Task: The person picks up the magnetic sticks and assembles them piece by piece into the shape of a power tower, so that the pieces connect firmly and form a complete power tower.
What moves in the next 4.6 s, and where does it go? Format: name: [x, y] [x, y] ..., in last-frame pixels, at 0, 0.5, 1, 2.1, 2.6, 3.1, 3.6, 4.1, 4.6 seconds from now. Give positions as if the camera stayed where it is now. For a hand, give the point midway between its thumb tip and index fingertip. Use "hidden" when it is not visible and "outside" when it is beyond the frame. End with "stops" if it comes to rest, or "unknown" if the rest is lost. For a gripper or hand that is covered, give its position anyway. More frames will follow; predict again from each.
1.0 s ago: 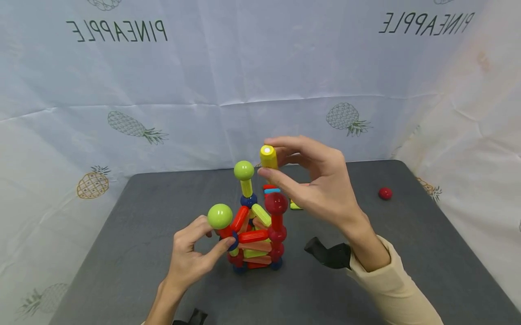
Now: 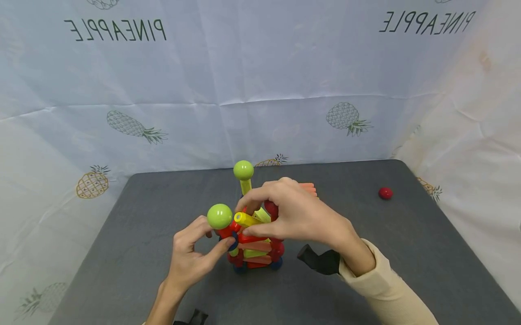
magnetic stick-and-ball tower: [254, 238] [254, 238] [252, 236] [234, 229] [254, 233] [261, 230] [260, 234] stops
long yellow magnetic stick: [247, 220] [245, 223] [247, 225] [217, 215] [234, 204] [246, 199] [243, 210] [246, 196] [246, 196]
long lime green magnetic stick: hidden hidden hidden [298, 208] [299, 213] [298, 161] [252, 199] [258, 219] [256, 222]
left hand: [229, 236] [229, 234] [229, 235] [222, 219] [238, 226] [239, 235] stops
right hand: [240, 229] [239, 230] [254, 195] [297, 210] [295, 217] [292, 164] [248, 206] [246, 229] [244, 227]

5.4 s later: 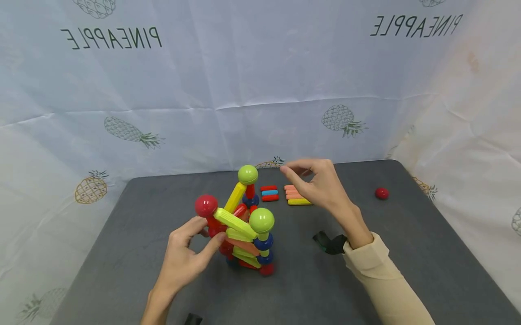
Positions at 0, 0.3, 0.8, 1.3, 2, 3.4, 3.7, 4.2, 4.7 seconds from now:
magnetic stick-and-ball tower: [243, 227] [238, 226] [236, 226] [250, 228] [258, 219] [259, 222] [258, 219] [254, 220] [226, 226]
long yellow magnetic stick: [235, 197] [231, 194] [230, 194] [247, 199] [264, 193] hidden [264, 193] [260, 194] [229, 201]
long lime green magnetic stick: [234, 222] [219, 213] [217, 211] [229, 206] [245, 195] [246, 188] [246, 188] [242, 189] [210, 197]
long yellow magnetic stick: [300, 201] [300, 201] [295, 202] [301, 213] [275, 163] [258, 210] [258, 211] [254, 211] [220, 220]
left hand: [222, 230] [204, 216] [226, 222] [234, 226] [236, 227] [237, 223] [242, 227] [240, 231] [211, 239]
right hand: [283, 174] [292, 188] [294, 208] [297, 215] [272, 164] [251, 192] [275, 160] [273, 195] [270, 202]

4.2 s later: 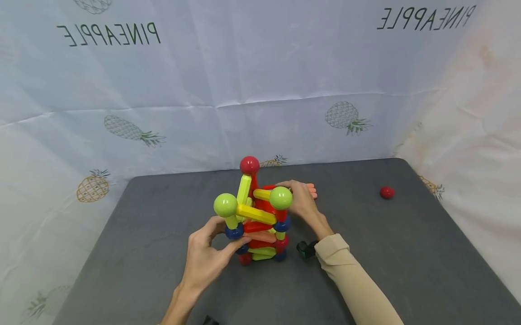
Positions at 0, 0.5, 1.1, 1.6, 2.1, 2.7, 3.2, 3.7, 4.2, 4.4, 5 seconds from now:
magnetic stick-and-ball tower: [256, 221] [227, 228] [217, 231] [215, 236] [215, 236] [215, 236] [215, 236] [214, 232] [206, 227] stops
long yellow magnetic stick: [262, 194] [230, 201] [221, 205] [221, 205] [221, 205] hidden hidden hidden [215, 206] [215, 207] [219, 208]
long lime green magnetic stick: [243, 190] [211, 199] [201, 203] [198, 200] [198, 200] [198, 200] [198, 200] [198, 196] [196, 195] [197, 195] [203, 194]
long yellow magnetic stick: [256, 214] [221, 223] [211, 228] [202, 230] [202, 230] [202, 230] [202, 230] [207, 228] [184, 224] stops
short red magnetic stick: [272, 198] [272, 198] [271, 203] [277, 202] [242, 166] [197, 216] [200, 216] [202, 213] [182, 210] [181, 211] [185, 208]
left hand: [242, 233] [212, 240] [197, 238] [181, 226] [178, 217] [177, 217] [178, 217] [174, 222] [159, 215] [168, 223] [203, 224]
right hand: [275, 194] [273, 201] [269, 205] [274, 204] [240, 173] [192, 224] [198, 224] [223, 190] [256, 177] [260, 182] [266, 196]

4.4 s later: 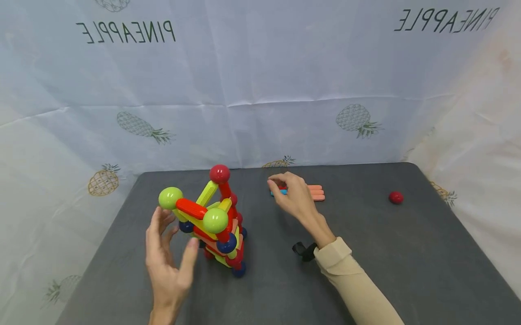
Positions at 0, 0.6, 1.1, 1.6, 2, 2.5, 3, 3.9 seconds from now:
magnetic stick-and-ball tower: [214, 226] [218, 226] [235, 230] [236, 226] [233, 224] [234, 230] [234, 230] [220, 224]
long yellow magnetic stick: [225, 206] [229, 207] [240, 223] [236, 221] [229, 218] [219, 220] [219, 220] [214, 221]
long lime green magnetic stick: [207, 193] [213, 192] [235, 200] [240, 198] [238, 197] hidden hidden hidden
long yellow magnetic stick: [194, 222] [196, 219] [218, 203] [222, 199] [220, 195] hidden hidden [217, 190]
short red magnetic stick: [191, 209] [195, 205] [210, 203] [214, 192] [212, 188] [213, 188] [213, 188] [206, 184]
short blue magnetic stick: [279, 192] [275, 194] [278, 204] [264, 167] [246, 173] [225, 204] [226, 210] [208, 206]
left hand: [178, 220] [212, 222] [224, 232] [220, 238] [204, 222] [190, 211] [193, 212] [175, 203]
right hand: [268, 183] [274, 197] [275, 206] [258, 171] [236, 177] [213, 210] [216, 217] [240, 180]

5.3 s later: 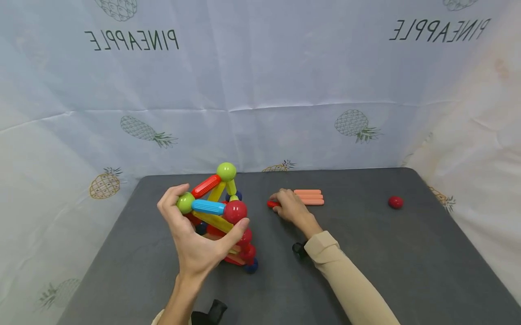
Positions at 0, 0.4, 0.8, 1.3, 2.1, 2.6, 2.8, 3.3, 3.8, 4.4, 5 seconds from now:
magnetic stick-and-ball tower: [221, 222] [220, 223] [221, 224] [232, 226] [248, 231] [249, 232] [249, 232] [250, 232] [251, 228] [265, 231] [267, 228]
long yellow magnetic stick: [214, 221] [214, 221] [214, 221] [214, 219] hidden hidden hidden hidden [241, 226] [264, 234] [267, 229]
long lime green magnetic stick: hidden hidden hidden [244, 212] [257, 225] [257, 226] [257, 226] [258, 227] hidden hidden hidden
long yellow magnetic stick: [217, 192] [217, 192] [217, 192] [231, 195] [244, 202] [244, 203] [244, 203] [244, 205] [252, 199] [259, 203] [260, 200]
short red magnetic stick: [206, 186] [206, 185] [207, 186] [223, 184] [248, 187] [248, 187] [248, 187] [248, 188] [246, 188] [252, 197] [255, 193]
short blue magnetic stick: [208, 208] [208, 206] [208, 206] [213, 205] [229, 201] [229, 203] [229, 203] [230, 204] [240, 211] [262, 220] [266, 215]
short red magnetic stick: [274, 205] [267, 195] [261, 183] [263, 170] [254, 213] [253, 214] [254, 214] [254, 212] [266, 201] [280, 199] [281, 194]
long peach magnetic stick: [312, 201] [312, 201] [312, 201] [312, 201] [312, 201] [312, 201] [312, 201] [312, 201] [312, 201] [304, 206] [296, 155]
left hand: [213, 202] [209, 213] [222, 221] [229, 224] [237, 229] [237, 230] [238, 231] [238, 229] [244, 227] [254, 235] [257, 232]
right hand: [271, 205] [262, 198] [255, 186] [258, 174] [253, 217] [252, 217] [252, 218] [258, 215] [301, 181] [302, 208] [293, 159]

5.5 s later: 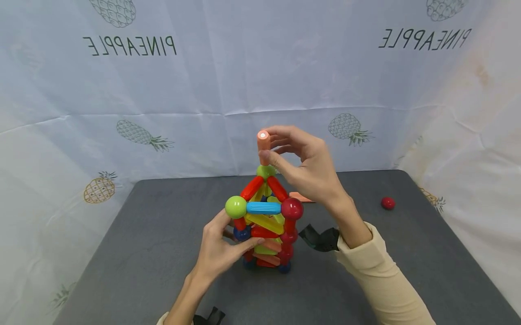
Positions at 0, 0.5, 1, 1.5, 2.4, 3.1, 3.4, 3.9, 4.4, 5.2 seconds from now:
long yellow magnetic stick: [265, 223] [267, 223] [267, 223] [267, 223] [267, 223] [267, 223] [267, 223] [267, 223] [267, 223] [279, 204]
long yellow magnetic stick: [257, 195] [259, 195] [259, 195] [259, 195] [259, 195] [259, 195] [259, 195] [259, 195] [259, 195] [246, 205]
short blue magnetic stick: [264, 209] [265, 209] [265, 209] [265, 209] [265, 209] [265, 209] [265, 209] [265, 209] [265, 209] [274, 192]
short red magnetic stick: [278, 189] [277, 188] [277, 188] [277, 188] [277, 188] [277, 188] [277, 188] [277, 188] [277, 188] [260, 176]
long peach magnetic stick: [264, 148] [264, 151] [263, 153] [263, 153] [263, 153] [263, 153] [263, 153] [263, 153] [263, 153] [237, 157]
long peach magnetic stick: [304, 200] [304, 200] [304, 200] [301, 189] [297, 175] [284, 174] [282, 173] [281, 176] [281, 176] [270, 154]
long peach magnetic stick: [296, 194] [296, 194] [296, 194] [296, 194] [296, 194] [296, 194] [296, 194] [296, 194] [300, 194] [299, 174]
left hand: [255, 226] [255, 227] [255, 227] [256, 228] [257, 228] [258, 228] [257, 228] [231, 201] [246, 187] [251, 192]
right hand: [263, 147] [263, 149] [292, 151] [299, 200] [295, 179] [280, 169] [277, 170] [301, 156] [302, 194] [298, 179]

